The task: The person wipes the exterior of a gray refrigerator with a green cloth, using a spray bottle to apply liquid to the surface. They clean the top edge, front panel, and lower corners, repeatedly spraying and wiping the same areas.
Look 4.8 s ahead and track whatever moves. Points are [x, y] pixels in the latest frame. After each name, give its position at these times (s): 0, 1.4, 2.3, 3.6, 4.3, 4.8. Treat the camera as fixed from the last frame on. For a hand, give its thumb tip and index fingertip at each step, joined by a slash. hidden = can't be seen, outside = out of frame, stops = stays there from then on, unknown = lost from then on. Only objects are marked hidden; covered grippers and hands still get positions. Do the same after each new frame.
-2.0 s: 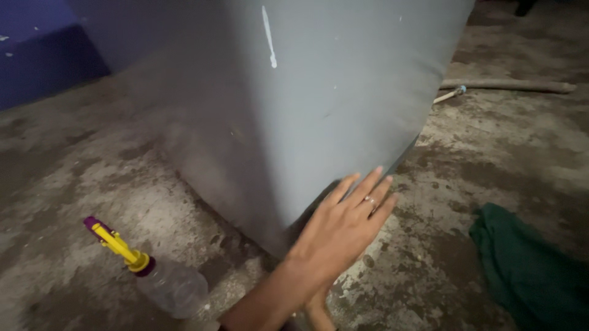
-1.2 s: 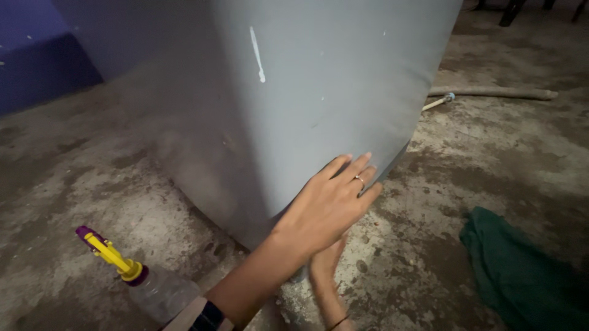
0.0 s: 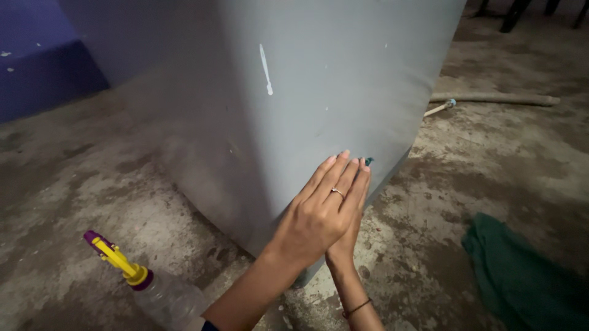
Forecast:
small dark green cloth: [367, 163] [364, 156] hidden hidden hidden [369, 219]
left hand: [342, 196]/[361, 168] [347, 162]/[363, 134] [370, 181]/[379, 148] [371, 226]/[378, 198] [351, 240]/[363, 211] [360, 239]/[369, 208]
right hand: [320, 197]/[359, 170] [313, 166]/[355, 133] [346, 195]/[367, 177] [336, 232]/[353, 219] [332, 243]/[352, 231] [360, 228]/[361, 218]

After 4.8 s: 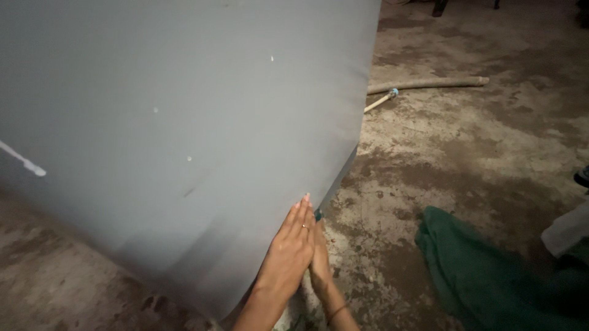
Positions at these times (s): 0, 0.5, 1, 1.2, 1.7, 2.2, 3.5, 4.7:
small dark green cloth: [318, 215] [313, 224] [313, 226] [311, 215] hidden hidden hidden [307, 196]
left hand: [303, 245]/[308, 210] [307, 274]/[311, 234] [308, 268]/[317, 232] [300, 270]/[310, 233] [298, 273]/[310, 237] [297, 261]/[313, 225] [303, 245]/[312, 217] [286, 228]/[293, 195]
right hand: [309, 228]/[311, 215] [306, 238]/[307, 224] [291, 273]/[293, 259] [303, 232]/[308, 214] [291, 266]/[293, 253] [296, 256]/[303, 240] [287, 253]/[294, 236] [281, 215]/[304, 195]

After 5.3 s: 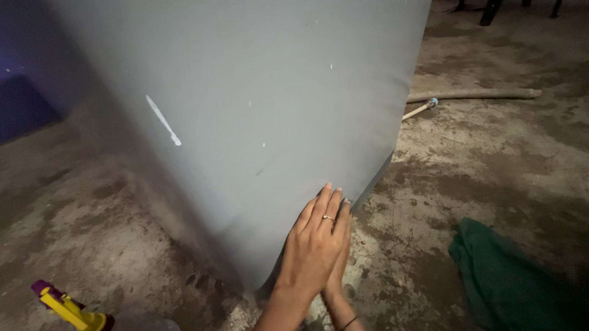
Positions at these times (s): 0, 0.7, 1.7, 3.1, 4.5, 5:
small dark green cloth: [347, 203] hidden [350, 193] [324, 208] [275, 187] [243, 188]
left hand: [330, 227]/[345, 202] [335, 227]/[346, 202] [333, 227]/[347, 196] [292, 156]/[129, 135] [225, 153]/[77, 110] [184, 158]/[46, 120]
right hand: [317, 225]/[339, 208] [317, 235]/[330, 219] [327, 206]/[354, 186] [275, 258]/[336, 180] [251, 248]/[264, 167] [222, 248]/[222, 171]

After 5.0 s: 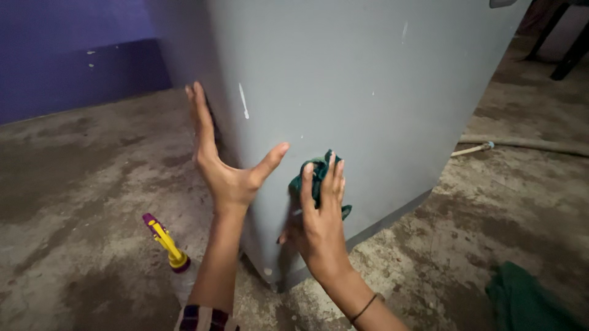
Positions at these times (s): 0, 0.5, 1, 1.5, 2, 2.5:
small dark green cloth: [318, 182] [357, 213] [371, 204] [371, 215] [378, 206] [383, 190]
left hand: [285, 145]/[198, 93] [301, 154]/[276, 121] [345, 214]/[373, 196] [357, 229]/[377, 220] [353, 216]/[363, 209] [351, 214]/[361, 204]
right hand: [283, 232]/[309, 163] [346, 221]/[367, 206] [350, 211]/[368, 201] [360, 223]/[369, 214] [368, 214]/[386, 197] [372, 196]/[393, 176]

